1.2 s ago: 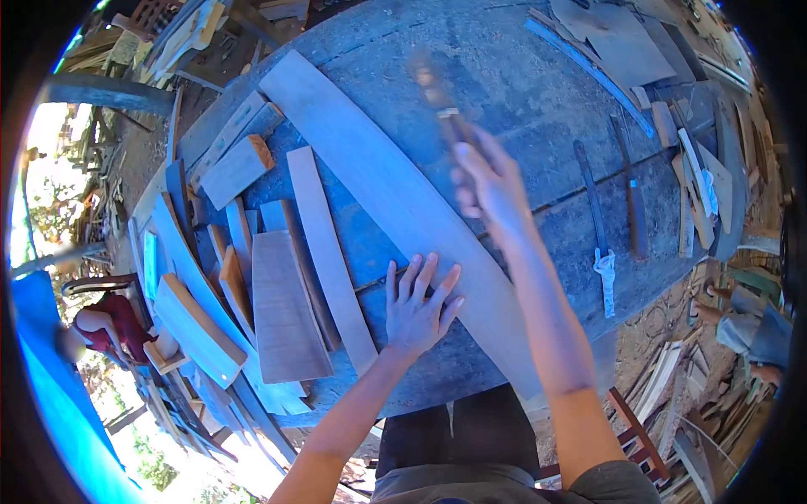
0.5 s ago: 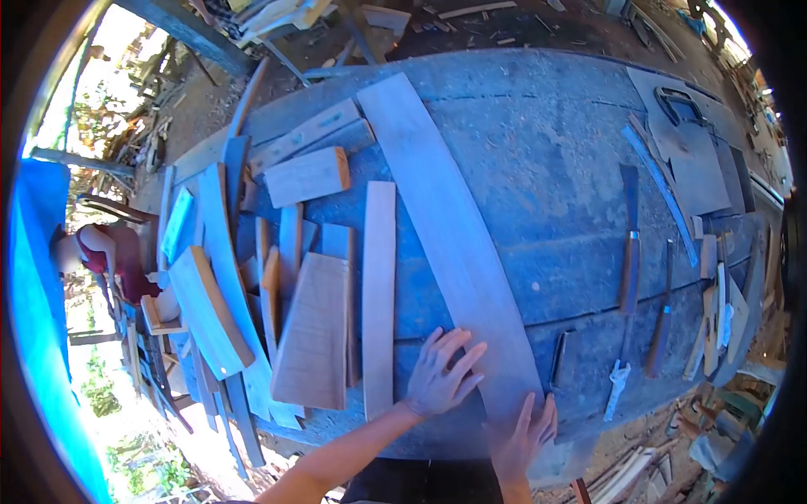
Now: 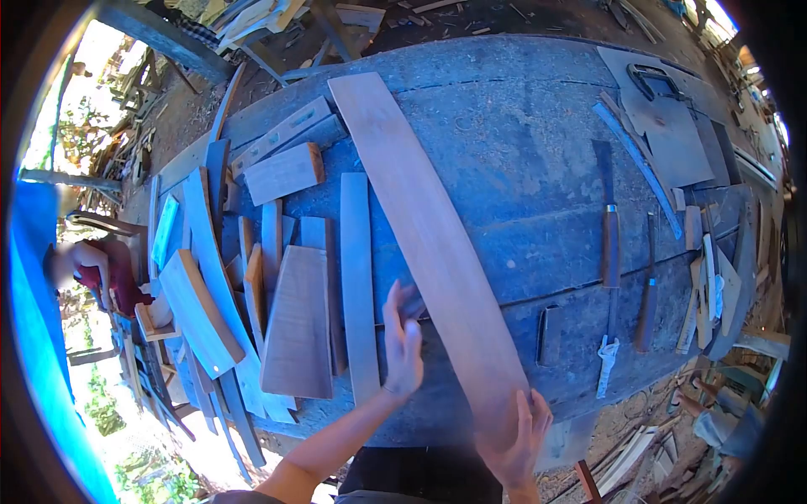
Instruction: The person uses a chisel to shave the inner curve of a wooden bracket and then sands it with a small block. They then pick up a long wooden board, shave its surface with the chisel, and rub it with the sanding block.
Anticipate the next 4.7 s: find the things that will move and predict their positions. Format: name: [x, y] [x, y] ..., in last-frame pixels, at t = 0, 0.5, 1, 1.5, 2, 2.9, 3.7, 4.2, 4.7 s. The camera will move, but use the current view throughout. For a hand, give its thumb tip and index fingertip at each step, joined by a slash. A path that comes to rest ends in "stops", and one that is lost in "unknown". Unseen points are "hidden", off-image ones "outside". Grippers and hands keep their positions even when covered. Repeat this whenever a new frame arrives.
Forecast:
long wooden board: [432, 239] [377, 295] [451, 257] [487, 252] [506, 267] [478, 264] stops
wide chisel with wooden handle: [610, 212] [610, 212] [610, 212] [610, 212] [610, 212] [614, 230] [498, 342] [517, 198] [510, 188]
left hand: [427, 322]/[407, 287] [353, 306]/[386, 290] [452, 271]/[488, 243] [531, 279]/[556, 264] [466, 381]/[465, 349] [483, 373]/[494, 335] [466, 361]/[461, 321] unknown
right hand: [479, 432]/[519, 394] [580, 421]/[606, 401] [502, 361]/[465, 333] [435, 402]/[440, 389] [494, 400]/[485, 399] [611, 263]/[623, 245] [484, 379]/[514, 348] [505, 238]/[521, 199] [505, 226]/[518, 189]

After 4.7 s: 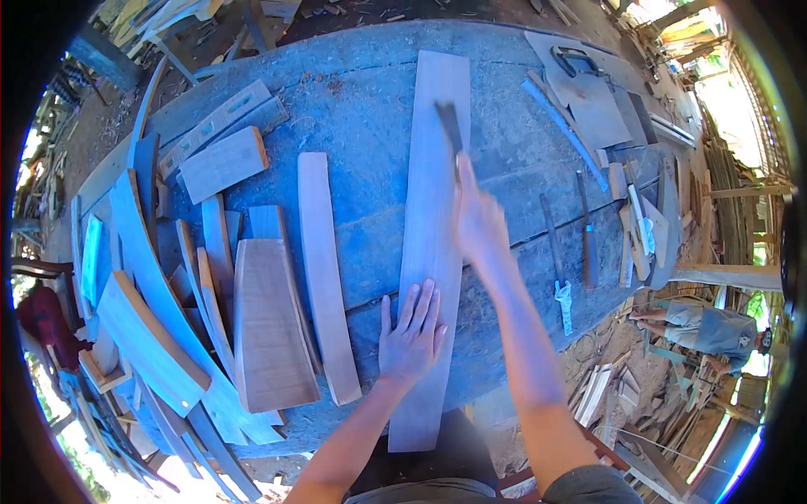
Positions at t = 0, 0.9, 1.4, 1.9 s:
wide chisel with wooden handle: [459, 157] [512, 124] [530, 153] [530, 153]
left hand: [443, 327]/[435, 289] [444, 328]/[435, 290] [435, 328]/[429, 292] [416, 423]/[383, 399]
right hand: [460, 192]/[467, 158] [506, 143]/[520, 123] [594, 261]/[611, 248] [562, 320]/[570, 311]

